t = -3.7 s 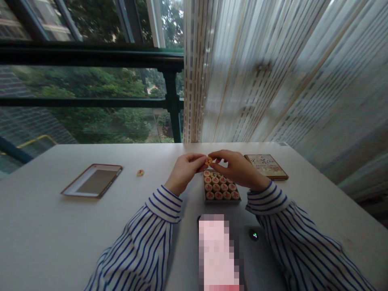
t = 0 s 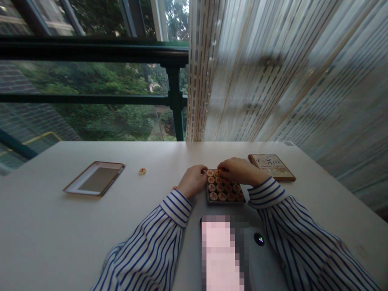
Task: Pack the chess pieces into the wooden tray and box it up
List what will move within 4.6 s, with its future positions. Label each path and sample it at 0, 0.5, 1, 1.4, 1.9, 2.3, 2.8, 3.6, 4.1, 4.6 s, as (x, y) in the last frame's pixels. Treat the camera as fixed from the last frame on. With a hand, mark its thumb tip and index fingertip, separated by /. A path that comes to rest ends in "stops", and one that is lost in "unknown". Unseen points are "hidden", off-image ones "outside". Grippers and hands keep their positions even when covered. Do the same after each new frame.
left hand: (208, 174)/(209, 170) (208, 174)/(209, 171) (209, 174)/(209, 172) (209, 175)/(209, 172) (209, 175)/(210, 172) (206, 173)/(206, 167) (198, 161)/(197, 155) (198, 162)/(196, 157) (172, 167)/(171, 163) (151, 174)/(151, 169)
right hand: (220, 173)/(220, 172) (222, 172)/(219, 173) (222, 173)/(218, 173) (222, 173)/(218, 174) (222, 173)/(217, 173) (222, 168)/(218, 167) (222, 156)/(218, 154) (217, 162)/(217, 164) (212, 167)/(213, 170) (206, 173)/(205, 174)

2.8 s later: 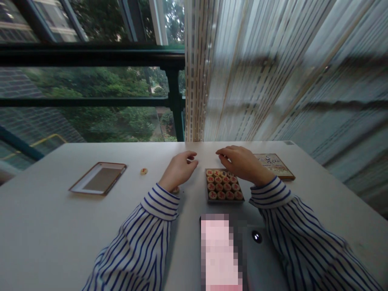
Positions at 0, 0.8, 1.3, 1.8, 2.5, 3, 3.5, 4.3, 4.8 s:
left hand: (197, 161)/(196, 155) (196, 162)/(195, 157) (172, 167)/(170, 163) (152, 174)/(151, 169) (141, 174)/(139, 169) (138, 174)/(141, 169) (136, 175)/(141, 169) (135, 170)/(141, 165) (142, 167)/(147, 164)
right hand: (221, 156)/(216, 154) (215, 161)/(215, 164) (211, 167)/(211, 170) (205, 172)/(204, 173) (188, 171)/(186, 169) (157, 169)/(157, 167) (147, 173)/(148, 169) (145, 170)/(145, 164) (144, 174)/(146, 168)

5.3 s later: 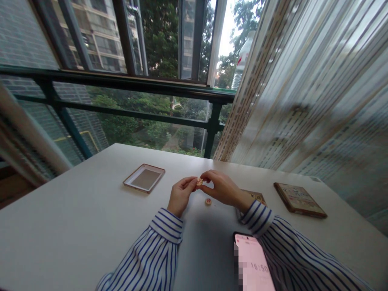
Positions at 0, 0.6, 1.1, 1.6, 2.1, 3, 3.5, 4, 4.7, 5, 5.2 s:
round wooden chess piece: (199, 182) (210, 191) (216, 198) (223, 203) (233, 196) (248, 187) stops
left hand: (197, 181)/(198, 178) (208, 188)/(208, 185) (215, 195)/(214, 192) (221, 199)/(219, 198) (221, 199)/(219, 198) (247, 182)/(245, 185) (248, 182)/(247, 182) (246, 183)/(247, 183) (248, 186)/(247, 184) stops
right hand: (201, 186)/(201, 181) (211, 194)/(211, 189) (221, 201)/(219, 197) (227, 207)/(223, 202) (237, 202)/(232, 195) (250, 192)/(247, 185) (251, 189)/(249, 184) (252, 191)/(248, 184) stops

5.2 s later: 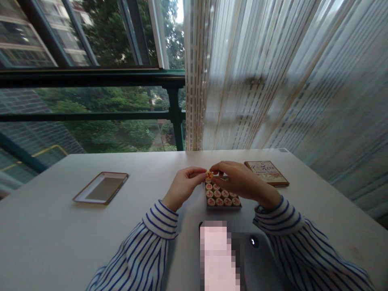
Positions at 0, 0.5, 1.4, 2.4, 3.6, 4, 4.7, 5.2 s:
round wooden chess piece: (210, 175) (211, 176) (213, 176) (225, 174) (225, 177) (225, 178) (223, 180) (222, 180)
left hand: (209, 174)/(209, 171) (211, 175)/(211, 173) (212, 176)/(211, 173) (208, 189)/(212, 183) stops
right hand: (213, 178)/(210, 173) (214, 180)/(210, 174) (216, 180)/(212, 174) (224, 176)/(224, 173) (225, 179)/(224, 178) stops

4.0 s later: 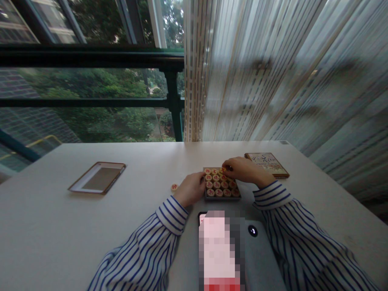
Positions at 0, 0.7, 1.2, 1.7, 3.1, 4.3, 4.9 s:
left hand: (207, 182)/(210, 176) (206, 182)/(211, 177) (207, 182)/(211, 177) (207, 182)/(211, 176) (192, 161)/(192, 155) (176, 187)/(175, 180) (177, 188)/(178, 182)
right hand: (224, 171)/(223, 170) (225, 171)/(223, 171) (224, 170)/(222, 171) (224, 171)/(221, 171) (222, 160)/(219, 162) (202, 183)/(198, 182) (202, 185)/(198, 184)

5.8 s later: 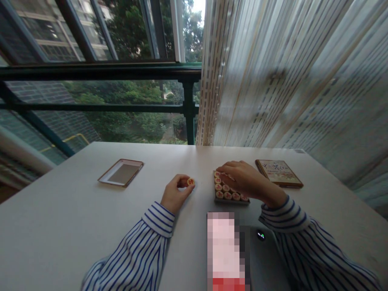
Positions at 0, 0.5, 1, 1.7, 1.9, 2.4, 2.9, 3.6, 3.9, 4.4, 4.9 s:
round wooden chess piece: (190, 182) (198, 179) (211, 170) (227, 161) (228, 163) (233, 168) (237, 169) (235, 166) (234, 167) (237, 169) (239, 169)
left hand: (194, 185)/(190, 179) (203, 183)/(199, 175) (217, 174)/(213, 167) (233, 165)/(231, 159) (235, 166)/(233, 162) (237, 167)/(237, 165) (237, 168)/(235, 165) (235, 166)/(235, 165) (235, 166)/(234, 166) (227, 164)/(226, 162) (216, 167)/(217, 167)
right hand: (221, 175)/(216, 173) (229, 173)/(224, 167) (236, 170)/(229, 164) (243, 166)/(235, 161) (244, 166)/(237, 160) (243, 166)/(239, 166) (240, 167)/(237, 169) (239, 170)/(234, 166) (238, 171)/(234, 167) (239, 171)/(236, 169) (240, 170)/(239, 170)

